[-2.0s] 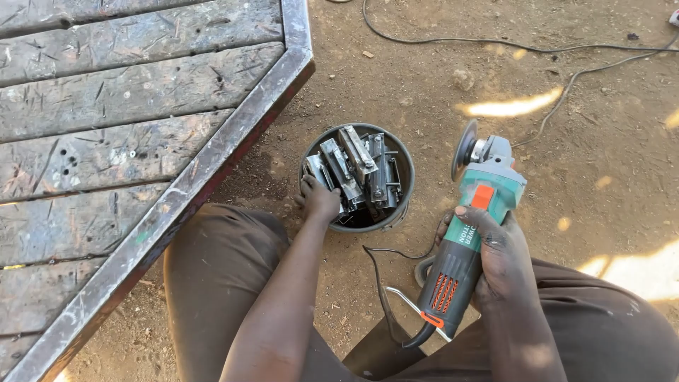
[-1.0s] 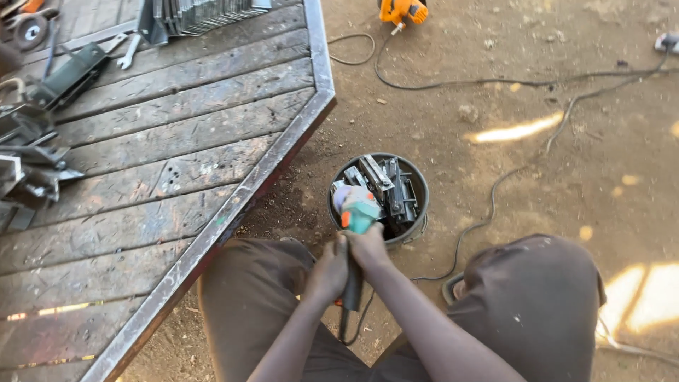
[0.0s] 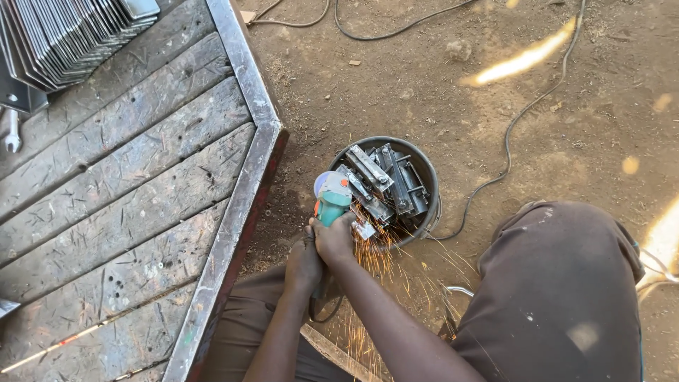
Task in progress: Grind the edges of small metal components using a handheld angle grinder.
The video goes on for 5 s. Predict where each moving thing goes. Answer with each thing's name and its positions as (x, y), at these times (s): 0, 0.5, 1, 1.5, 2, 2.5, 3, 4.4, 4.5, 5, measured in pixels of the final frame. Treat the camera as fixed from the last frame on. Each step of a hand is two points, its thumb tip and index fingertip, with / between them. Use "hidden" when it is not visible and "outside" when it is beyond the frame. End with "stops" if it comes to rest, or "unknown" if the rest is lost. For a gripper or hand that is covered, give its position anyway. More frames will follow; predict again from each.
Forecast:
teal and black angle grinder: (328, 222) (328, 218) (326, 216) (336, 226) (348, 253) (355, 233) (377, 211) (393, 237) (387, 233) (363, 237)
long metal bracket with bolts: hidden hidden hidden hidden hidden outside outside (233, 335) (249, 291) (244, 247)
left hand: (309, 223)/(328, 244) (312, 225)/(330, 246) (308, 223)/(329, 243) (317, 233)/(334, 258) (323, 257)/(341, 282) (228, 346)/(235, 315) outside (254, 301)/(265, 274) (266, 275)/(270, 254) (268, 213)/(262, 214)
right hand: (311, 221)/(340, 218) (309, 218)/(337, 214) (311, 215)/(344, 209) (319, 227)/(353, 221) (330, 248)/(355, 248) (356, 217)/(356, 206) (369, 176)/(364, 186) (378, 217)/(383, 207) (375, 220)/(380, 212) (345, 225)/(360, 211)

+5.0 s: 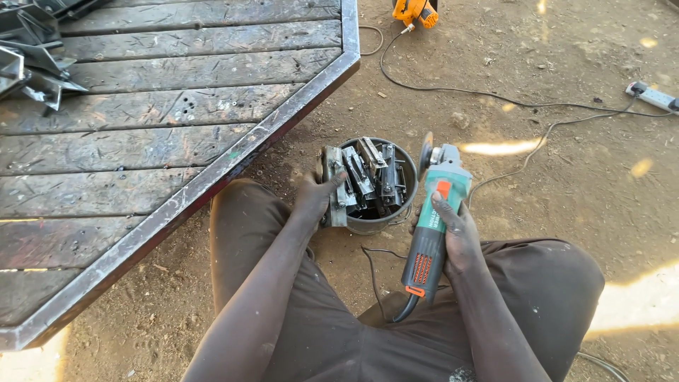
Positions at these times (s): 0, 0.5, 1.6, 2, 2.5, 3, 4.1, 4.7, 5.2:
teal and black angle grinder: (436, 213) (392, 230) (388, 229) (392, 220) (392, 211) (391, 211) (387, 211) (395, 206) (393, 210)
long metal bracket with bolts: (334, 187) (328, 177) (330, 173) (332, 178) (337, 185) (336, 192) (332, 186) (336, 190) (336, 184)
left hand: (349, 175)/(332, 178) (318, 147)/(330, 162) (315, 149)/(326, 159) (323, 153)/(330, 162) (337, 158)/(344, 170) (327, 171)/(333, 176) (335, 171)/(339, 170) (330, 170)/(333, 170) (329, 161)/(335, 170)
right hand: (435, 196)/(436, 196) (376, 226)/(388, 208) (377, 230)/(388, 202) (376, 220)/(389, 198) (370, 223)/(397, 199) (377, 227)/(399, 196) (377, 233)/(396, 191) (383, 225)/(398, 191) (387, 232)/(403, 195)

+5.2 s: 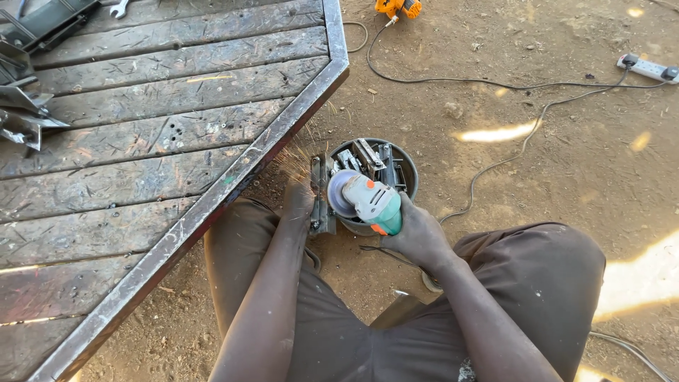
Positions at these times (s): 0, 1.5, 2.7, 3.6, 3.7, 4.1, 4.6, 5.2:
teal and black angle grinder: (384, 215) (386, 231) (385, 228) (402, 202) (404, 199) (404, 199) (410, 195) (396, 203)
long metal bracket with bolts: (321, 195) (309, 174) (308, 176) (325, 191) (332, 199) (345, 222) (340, 214) (336, 222)
left hand: (313, 170)/(320, 178) (281, 157)/(303, 157) (281, 156)/(296, 152) (299, 163)/(321, 167) (315, 167)/(332, 173) (346, 184)/(356, 197) (333, 177)/(345, 188) (335, 182)/(342, 194)
right hand: (380, 241)/(393, 198) (388, 255)/(381, 227) (385, 252)/(382, 221) (394, 224)/(413, 199) (394, 218)/(415, 197) (391, 217)/(414, 197) (395, 213)/(419, 193) (393, 225)/(405, 196)

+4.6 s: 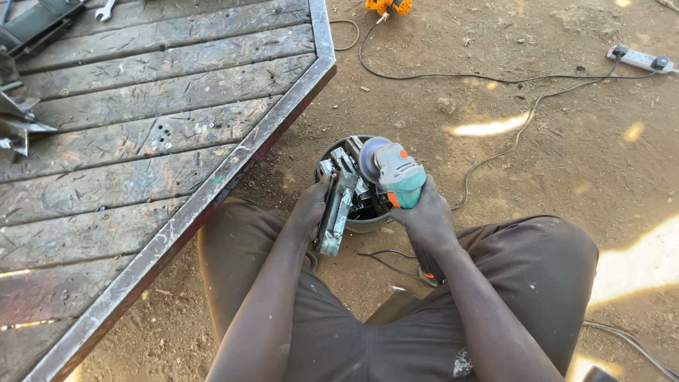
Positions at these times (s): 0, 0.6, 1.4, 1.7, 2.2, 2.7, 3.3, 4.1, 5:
teal and black angle grinder: (405, 192) (391, 200) (381, 211) (382, 213) (382, 213) (383, 217) (419, 198) (439, 229) (444, 232)
long metal bracket with bolts: (336, 212) (333, 220) (324, 194) (314, 183) (302, 178) (300, 175) (322, 190) (277, 283) (312, 267)
left hand: (329, 175)/(341, 186) (331, 180)/(338, 192) (305, 164)/(318, 173) (296, 152)/(309, 159) (271, 156)/(289, 156) (272, 155)/(289, 155) (294, 165)/(303, 173) (230, 308)/(243, 271) (310, 279)/(301, 268)
right hand: (390, 210)/(414, 189) (388, 222)/(400, 193) (379, 236)/(390, 204) (383, 240)/(390, 205) (383, 239)/(392, 202) (377, 244)/(389, 211) (402, 218)/(426, 197) (421, 240)/(441, 214) (423, 242)/(443, 216)

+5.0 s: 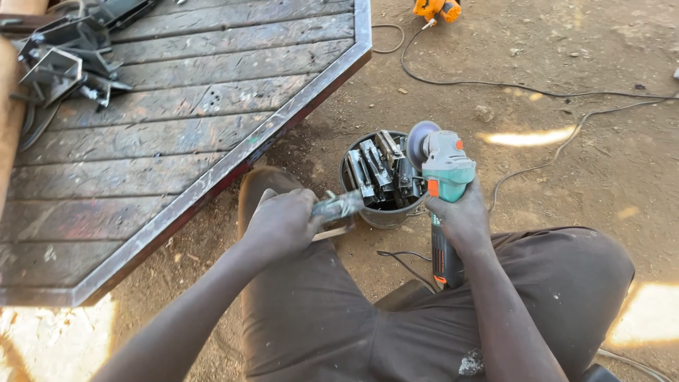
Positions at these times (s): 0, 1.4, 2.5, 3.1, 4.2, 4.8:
teal and black angle grinder: (448, 191) (450, 184) (414, 193) (405, 197) (417, 195) (446, 186)
long metal bracket with bolts: (324, 210) (352, 167) (365, 173) (352, 163) (336, 162) (335, 167)
left hand: (320, 219)/(314, 211) (322, 145)/(357, 156) (341, 150)/(356, 159) (328, 150)/(336, 148) (329, 146)/(330, 144) (320, 157)/(333, 159)
right hand: (426, 197)/(449, 178) (430, 191)/(454, 176) (403, 212)/(427, 194) (403, 221)/(419, 198) (414, 218)/(431, 193) (425, 203)/(451, 184)

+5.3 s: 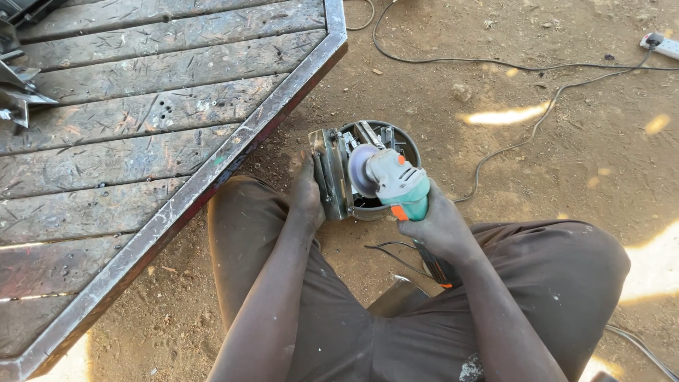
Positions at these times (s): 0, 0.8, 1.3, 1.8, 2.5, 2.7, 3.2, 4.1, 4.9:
teal and black angle grinder: (410, 203) (397, 212) (399, 213) (399, 202) (399, 201) (398, 202) (401, 202) (399, 206) (431, 174)
long metal bracket with bolts: (330, 175) (335, 188) (330, 183) (339, 186) (343, 187) (341, 184) (343, 188) (340, 186) (349, 187)
left hand: (307, 151)/(327, 152) (323, 160)/(336, 164) (308, 158)/(328, 159) (323, 157)/(334, 165) (324, 170)/(336, 178) (319, 189)/(330, 196) (310, 198)/(322, 205) (330, 160)/(342, 170) (343, 153)/(355, 170)
right hand: (394, 226)/(409, 191) (384, 237)/(390, 199) (385, 235)/(388, 201) (392, 225)/(405, 187) (397, 230)/(403, 190) (394, 232)/(398, 188) (401, 232)/(407, 185) (400, 235)/(401, 191) (422, 198)/(444, 173)

